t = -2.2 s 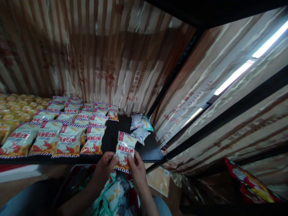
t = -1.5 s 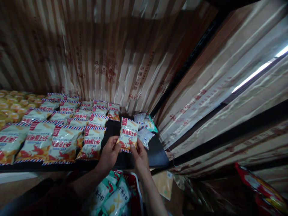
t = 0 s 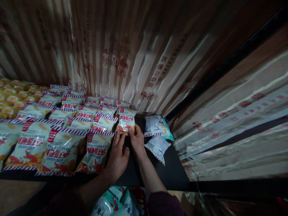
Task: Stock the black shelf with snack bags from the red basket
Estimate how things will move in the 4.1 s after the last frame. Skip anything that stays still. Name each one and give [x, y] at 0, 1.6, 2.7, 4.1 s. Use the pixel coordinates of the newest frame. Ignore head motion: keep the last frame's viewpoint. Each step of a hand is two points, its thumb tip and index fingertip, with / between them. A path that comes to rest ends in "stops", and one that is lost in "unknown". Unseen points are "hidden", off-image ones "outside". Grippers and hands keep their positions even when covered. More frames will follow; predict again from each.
white and orange snack bag with striped edges: [126, 121] [124, 119] [123, 120] [121, 126]
left hand: [127, 148]/[126, 133] [125, 146]/[123, 131] [126, 150]/[126, 134] outside
right hand: [130, 128]/[131, 122] [127, 124]/[133, 117] [128, 129]/[133, 122] outside

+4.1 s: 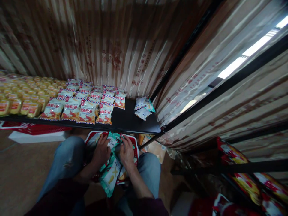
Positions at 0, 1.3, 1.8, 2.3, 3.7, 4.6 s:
white and orange snack bag with striped edges: hidden [98, 145] [106, 152] [112, 150] [116, 145] [115, 142]
left hand: [107, 149]/[110, 142] [87, 152]/[89, 145] [96, 153]/[96, 148] [101, 155]/[102, 153] [109, 134]/[108, 136] [118, 140]/[112, 137]
right hand: [124, 146]/[120, 140] [124, 152]/[120, 146] [124, 149]/[122, 144] unknown

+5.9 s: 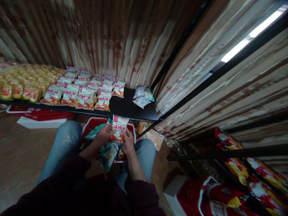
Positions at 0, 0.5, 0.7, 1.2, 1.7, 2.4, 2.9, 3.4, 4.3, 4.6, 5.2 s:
white and orange snack bag with striped edges: [119, 129] [118, 129] [118, 129] [120, 127] [117, 125] [114, 127] [116, 124] [117, 119] [125, 108] [127, 108] [132, 102]
left hand: [117, 130]/[114, 125] [117, 129]/[114, 126] [115, 129]/[113, 126] [117, 132]/[118, 126] [120, 131]/[114, 121] [115, 128]/[116, 124] [115, 132]/[114, 126] [113, 131]/[114, 122] [121, 110]/[120, 105] [123, 110]/[123, 105] [126, 111]/[128, 104]
right hand: [123, 130]/[122, 127] [122, 130]/[122, 127] [122, 131]/[122, 127] [123, 130]/[124, 126] [127, 130]/[123, 125] [127, 131]/[125, 127] [127, 130]/[124, 126] [125, 126]/[123, 122] [123, 117]/[128, 109] [124, 116]/[130, 109] [129, 112]/[131, 108]

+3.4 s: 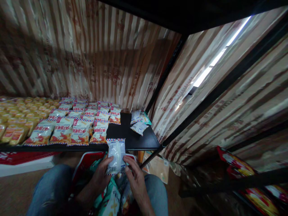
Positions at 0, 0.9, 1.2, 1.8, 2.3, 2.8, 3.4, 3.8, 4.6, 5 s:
white and orange snack bag with striped edges: [116, 156] [124, 141] [126, 140] [131, 134] [127, 129] [121, 122] [118, 120] stops
left hand: [111, 174]/[112, 161] [120, 145]/[118, 137] [121, 145]/[120, 137] [125, 145]/[127, 136] [122, 140]/[123, 130] [119, 136]/[120, 126] [119, 134]/[119, 125] [118, 132]/[118, 124] stops
right hand: [126, 167]/[123, 160] [123, 155]/[127, 142] [123, 153]/[129, 141] [128, 145]/[129, 139] [128, 137]/[128, 131] [124, 128]/[124, 125] [120, 126]/[120, 124] [119, 124]/[119, 123] [120, 123]/[121, 120] [120, 117]/[124, 114]

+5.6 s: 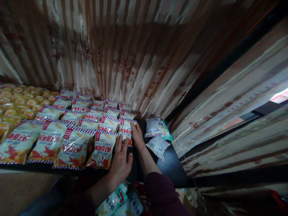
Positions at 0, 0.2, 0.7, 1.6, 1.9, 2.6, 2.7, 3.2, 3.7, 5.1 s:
white and orange snack bag with striped edges: [158, 146] [158, 146] [158, 146] [158, 146] [158, 146] [156, 148] [155, 152] [145, 176] outside outside
left hand: [128, 154]/[128, 139] [128, 155]/[129, 140] [127, 154]/[127, 139] [127, 155]/[127, 139] [128, 158]/[129, 141] [132, 199]/[139, 190] [127, 210]/[135, 201] outside outside outside
right hand: [132, 123]/[130, 122] [132, 123]/[129, 124] [132, 122]/[131, 122] [131, 128]/[132, 124] [133, 131]/[136, 127] [151, 164]/[152, 152] [155, 171]/[151, 158] [153, 211]/[146, 203] outside outside

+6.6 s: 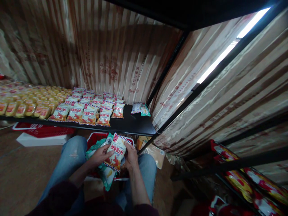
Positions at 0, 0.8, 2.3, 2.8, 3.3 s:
white and orange snack bag with striped edges: [116, 152] [114, 135] [120, 132] [125, 124] [123, 119]
left hand: [115, 152]/[116, 148] [113, 138]/[113, 137] [120, 122]/[118, 123] [121, 124]/[120, 121] [120, 126]/[118, 118]
right hand: [125, 142]/[123, 142] [119, 143]/[117, 139] [121, 141]/[121, 137] [124, 133]/[125, 131] [124, 126]/[125, 124]

